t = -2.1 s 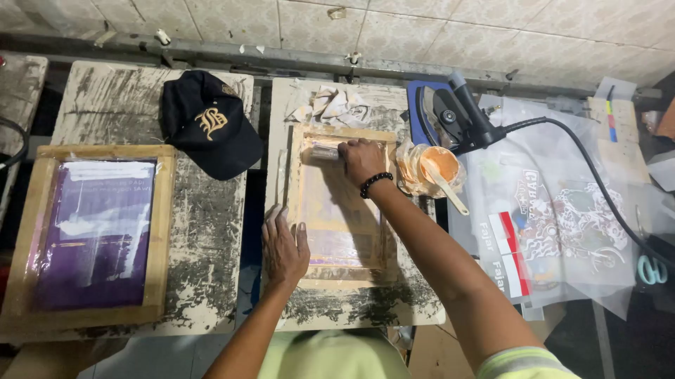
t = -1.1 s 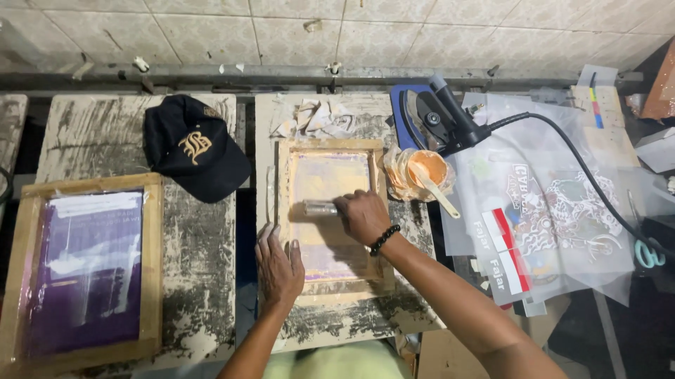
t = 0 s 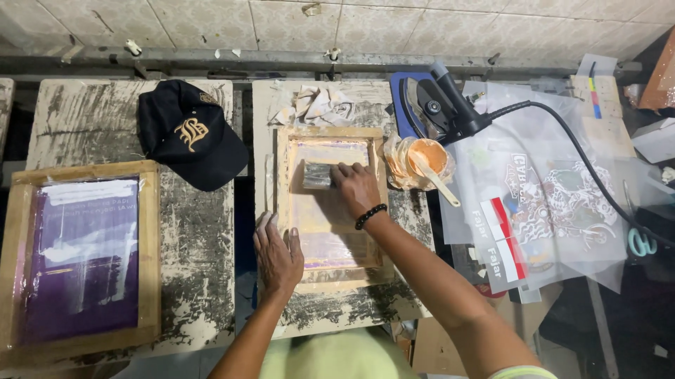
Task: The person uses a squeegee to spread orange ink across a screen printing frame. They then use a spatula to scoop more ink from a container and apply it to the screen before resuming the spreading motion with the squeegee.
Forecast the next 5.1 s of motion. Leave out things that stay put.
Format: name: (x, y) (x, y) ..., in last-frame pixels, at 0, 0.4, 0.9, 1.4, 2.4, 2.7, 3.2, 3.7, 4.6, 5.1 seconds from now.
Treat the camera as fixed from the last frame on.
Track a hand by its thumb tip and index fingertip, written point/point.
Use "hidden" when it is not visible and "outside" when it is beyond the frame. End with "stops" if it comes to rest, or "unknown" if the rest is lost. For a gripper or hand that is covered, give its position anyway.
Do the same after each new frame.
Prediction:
metal-handled squeegee: (326, 176) (329, 178) (332, 183) (336, 188) (333, 196) (339, 219) (336, 222) (332, 166) (333, 220) (322, 166)
right hand: (339, 182)/(334, 174) (347, 192)/(348, 187) (351, 196)/(350, 192) (351, 200)/(351, 195) (348, 200)/(345, 200) (354, 232)/(355, 225) (353, 231)/(350, 223) (349, 182)/(348, 174) (350, 226)/(346, 221) (338, 176)/(342, 173)

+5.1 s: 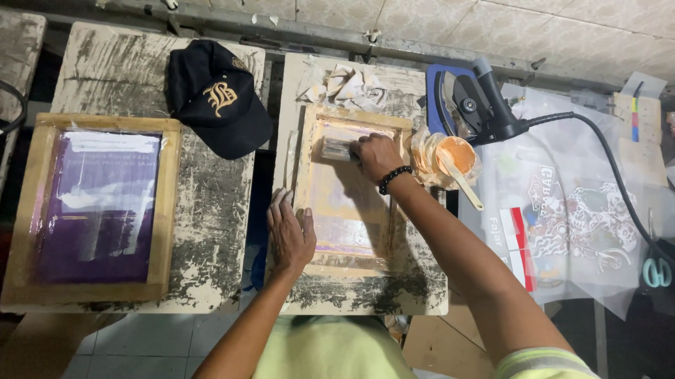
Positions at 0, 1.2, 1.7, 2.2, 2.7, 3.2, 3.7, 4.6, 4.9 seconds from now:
metal-handled squeegee: (344, 151) (354, 180) (350, 192) (351, 164) (350, 140) (339, 226) (349, 201) (352, 200) (348, 180)
right hand: (359, 163)/(363, 160) (370, 192)/(370, 188) (366, 204)/(369, 204) (363, 173)/(361, 167) (368, 158)/(369, 151) (359, 232)/(362, 232) (367, 211)/(367, 210) (369, 213)/(374, 209) (359, 194)/(354, 180)

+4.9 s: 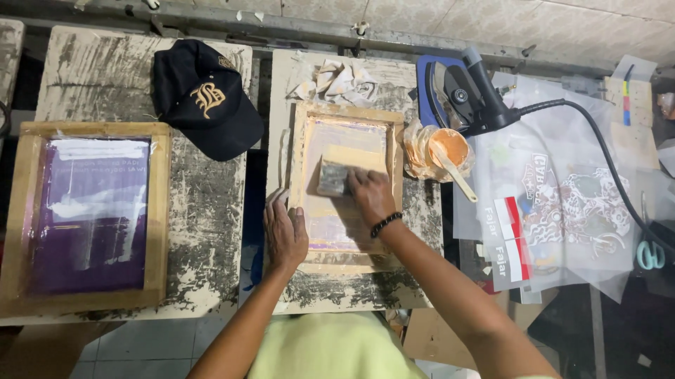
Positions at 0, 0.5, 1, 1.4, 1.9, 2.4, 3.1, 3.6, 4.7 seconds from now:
metal-handled squeegee: (343, 177) (336, 142) (340, 200) (345, 201) (345, 156) (345, 230) (366, 197) (343, 198) (337, 206)
cream plastic spatula: (454, 172) (454, 172) (454, 172) (454, 172) (454, 172) (454, 172) (454, 172) (454, 172) (486, 179)
left hand: (299, 207)/(289, 192) (295, 208)/(289, 191) (288, 207)/(288, 189) (293, 207)/(291, 190) (294, 205)/(290, 191) (297, 206)/(290, 190) (357, 249)/(353, 232) (332, 206)/(320, 207) (322, 196)/(322, 198)
right hand: (354, 191)/(349, 177) (352, 153)/(354, 151) (356, 210)/(357, 207) (362, 221)/(354, 203) (367, 165)/(365, 166) (361, 239)/(364, 234) (372, 206)/(377, 199) (344, 260)/(346, 250) (509, 209)/(500, 205)

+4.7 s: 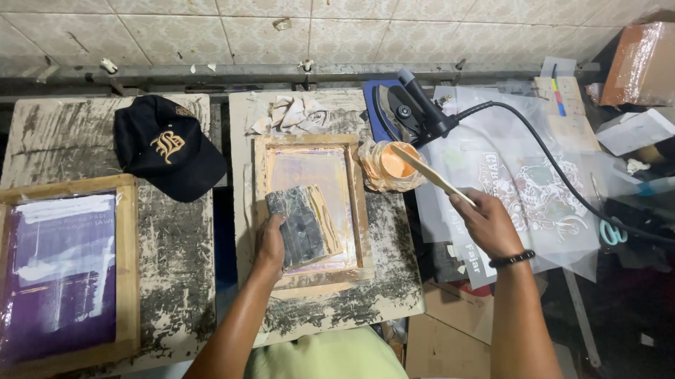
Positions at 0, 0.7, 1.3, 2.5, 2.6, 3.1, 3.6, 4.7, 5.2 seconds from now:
metal-handled squeegee: (303, 225) (292, 214) (294, 219) (276, 233) (277, 234) (275, 240) (271, 232) (289, 237) (285, 240)
cream plastic spatula: (432, 177) (361, 246) (362, 243) (340, 190) (334, 189) (324, 200) (342, 199) (332, 239) (332, 206)
left hand: (285, 217)/(289, 220) (274, 206)/(277, 208) (272, 208)/(277, 211) (255, 221)/(263, 224) (255, 222)/(263, 226) (253, 229)/(261, 233) (261, 214)/(267, 214) (282, 225)/(286, 215) (277, 229)/(284, 239)
right hand: (456, 201)/(448, 198) (393, 248)/(389, 254) (394, 246)/(390, 249) (360, 205)/(362, 209) (356, 208)/(355, 215) (330, 220)/(334, 229) (356, 233)/(356, 237) (362, 263)/(361, 272) (354, 227)/(360, 243)

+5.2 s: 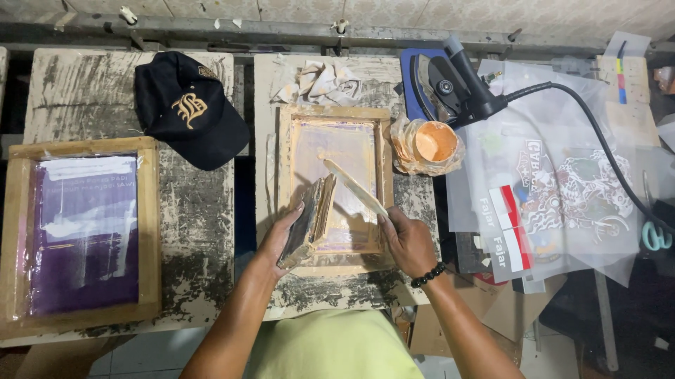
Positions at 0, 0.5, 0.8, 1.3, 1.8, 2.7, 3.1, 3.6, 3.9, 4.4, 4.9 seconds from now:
metal-handled squeegee: (307, 222) (302, 220) (309, 218) (306, 215) (307, 216) (296, 226) (301, 223) (304, 222) (307, 211) (314, 212) (316, 209)
cream plastic spatula: (359, 191) (354, 210) (350, 219) (352, 225) (352, 211) (353, 178) (353, 173) (364, 178) (383, 181) (398, 217) (399, 241)
left hand: (300, 210)/(306, 221) (302, 206)/(305, 223) (304, 207)/(313, 220) (299, 203)/(314, 213) (306, 197)/(310, 214) (300, 201)/(297, 222) (291, 203)/(295, 217) (283, 202)/(287, 200) (309, 210)/(267, 191) (304, 221)/(304, 219) (310, 222)/(306, 226)
right hand: (381, 215)/(385, 231) (386, 238)/(372, 237) (383, 248)/(372, 255) (388, 254)/(378, 264) (385, 235)/(373, 245) (370, 201)/(367, 207) (353, 202)/(359, 209) (360, 220)/(366, 215) (394, 218)/(389, 221) (432, 226)/(420, 228) (427, 243)/(419, 243)

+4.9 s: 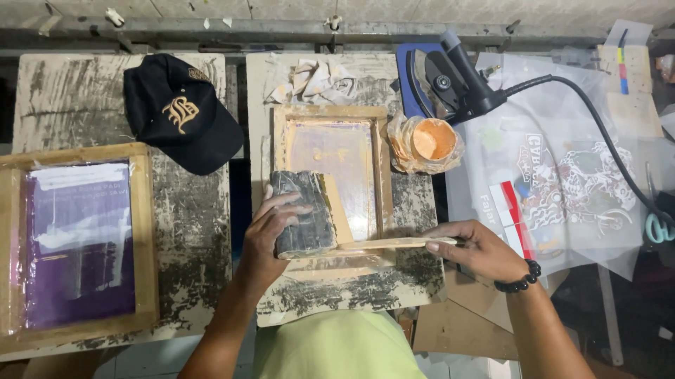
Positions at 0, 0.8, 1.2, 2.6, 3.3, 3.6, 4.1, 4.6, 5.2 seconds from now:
metal-handled squeegee: (309, 214) (316, 218) (319, 225) (298, 223) (309, 213) (318, 217) (319, 226) (296, 230) (293, 230)
cream plastic spatula: (395, 243) (398, 216) (389, 191) (355, 168) (396, 246) (401, 229) (388, 191) (346, 191) (345, 192)
left hand: (304, 226)/(300, 231) (308, 240)/(305, 238) (295, 249)/(307, 241) (281, 246)/(283, 238) (300, 224)/(300, 234) (310, 237)/(307, 240) (309, 242)/(304, 242) (281, 246)/(280, 245) (277, 254)/(276, 245)
right hand: (424, 244)/(417, 244) (428, 225)/(420, 224) (415, 199)/(408, 202) (367, 199)/(369, 203) (429, 248)/(432, 263) (429, 234)/(430, 246) (416, 204)/(417, 211) (371, 209)/(373, 218) (355, 218)/(358, 228)

